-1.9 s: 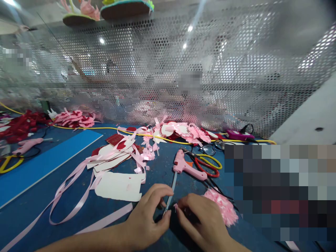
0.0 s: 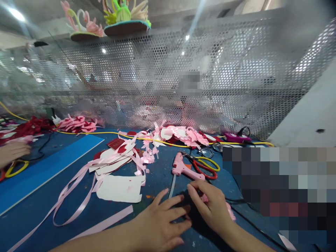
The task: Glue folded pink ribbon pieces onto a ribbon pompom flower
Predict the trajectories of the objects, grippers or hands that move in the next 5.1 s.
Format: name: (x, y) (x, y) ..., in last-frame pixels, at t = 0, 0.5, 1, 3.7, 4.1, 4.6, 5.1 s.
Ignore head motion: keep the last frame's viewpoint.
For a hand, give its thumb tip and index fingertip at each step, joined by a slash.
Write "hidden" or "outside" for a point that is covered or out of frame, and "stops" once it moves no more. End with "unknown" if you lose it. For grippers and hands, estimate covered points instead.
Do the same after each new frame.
left hand: (185, 248)/(194, 224) (184, 234)/(187, 233) (174, 221)/(186, 210) (177, 230)/(181, 219) unknown
right hand: (189, 186)/(189, 193) (186, 190)/(187, 199) (185, 216)/(185, 215) unknown

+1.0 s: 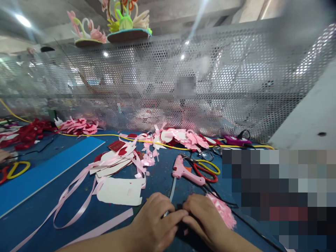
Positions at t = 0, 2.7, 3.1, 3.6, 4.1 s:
left hand: (174, 224)/(186, 213) (177, 234)/(181, 223) unknown

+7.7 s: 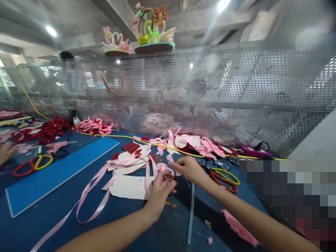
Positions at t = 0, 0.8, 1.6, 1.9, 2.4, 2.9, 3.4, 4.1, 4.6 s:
pink hot glue gun: (196, 175) (197, 175) (229, 217) (227, 219) (227, 221) (216, 231) (212, 232) (213, 232) (206, 179)
small pink ribbon piece: (170, 159) (180, 198) (180, 195) (180, 194) (181, 189) (183, 194) (187, 198) (187, 199) (185, 194)
left hand: (176, 181)/(173, 175) (176, 186)/(173, 181) (178, 197)/(179, 194) (179, 194)/(180, 194) (181, 188)/(179, 191) (183, 192)/(179, 188) (186, 197)/(178, 184) (186, 196)/(178, 184) (183, 191)/(171, 179)
right hand: (169, 161)/(180, 173) (205, 185)/(201, 176) (232, 220)/(222, 208) (229, 222)/(219, 211) (228, 224)/(218, 212) (227, 231)/(216, 231) (220, 230)/(218, 236) (224, 229)/(220, 236) (219, 184)/(210, 179)

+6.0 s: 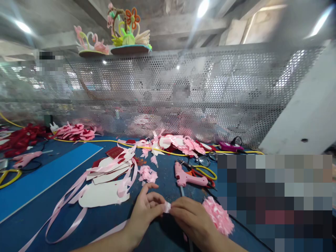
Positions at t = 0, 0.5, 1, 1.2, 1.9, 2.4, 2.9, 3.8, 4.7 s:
small pink ribbon piece: (167, 208) (167, 209) (169, 209) (169, 209) (170, 209) (168, 215) (169, 215) (170, 216) (167, 205)
left hand: (168, 205)/(157, 188) (169, 206)/(158, 189) (169, 209)/(161, 195) (168, 209)/(163, 199) (169, 210)/(167, 208) (164, 216)/(163, 206) (165, 224)/(169, 225) (165, 216)/(172, 205) (168, 199)/(167, 200)
right hand: (175, 212)/(166, 212) (174, 211)/(169, 213) (175, 208)/(177, 211) (176, 209)/(177, 212) (177, 212)/(177, 213) (177, 216)/(174, 220) (172, 232)/(172, 239) (175, 214)/(176, 223) (197, 185)/(188, 172)

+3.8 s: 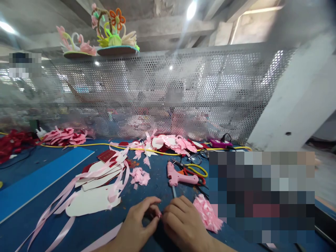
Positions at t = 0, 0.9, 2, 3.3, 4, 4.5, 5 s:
small pink ribbon piece: (160, 217) (157, 206) hidden (172, 236) (171, 224) (170, 226) (168, 222)
left hand: (156, 218)/(162, 206) (158, 200)/(158, 201) (183, 249)/(188, 231) (177, 234)/(173, 206) (173, 227)/(168, 182) (172, 229)/(166, 179) (168, 224)/(164, 178)
right hand: (165, 214)/(165, 224) (188, 183)/(180, 171) (187, 184)/(179, 173) (187, 185)/(179, 173) (187, 184)/(178, 172) (171, 199)/(179, 205) (174, 189)/(176, 205)

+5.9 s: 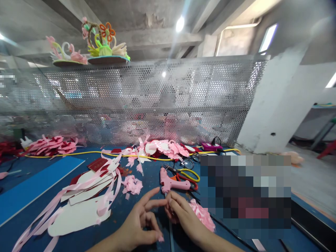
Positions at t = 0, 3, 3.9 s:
right hand: (166, 196)/(168, 208) (128, 176)/(129, 174) (125, 171)/(126, 167)

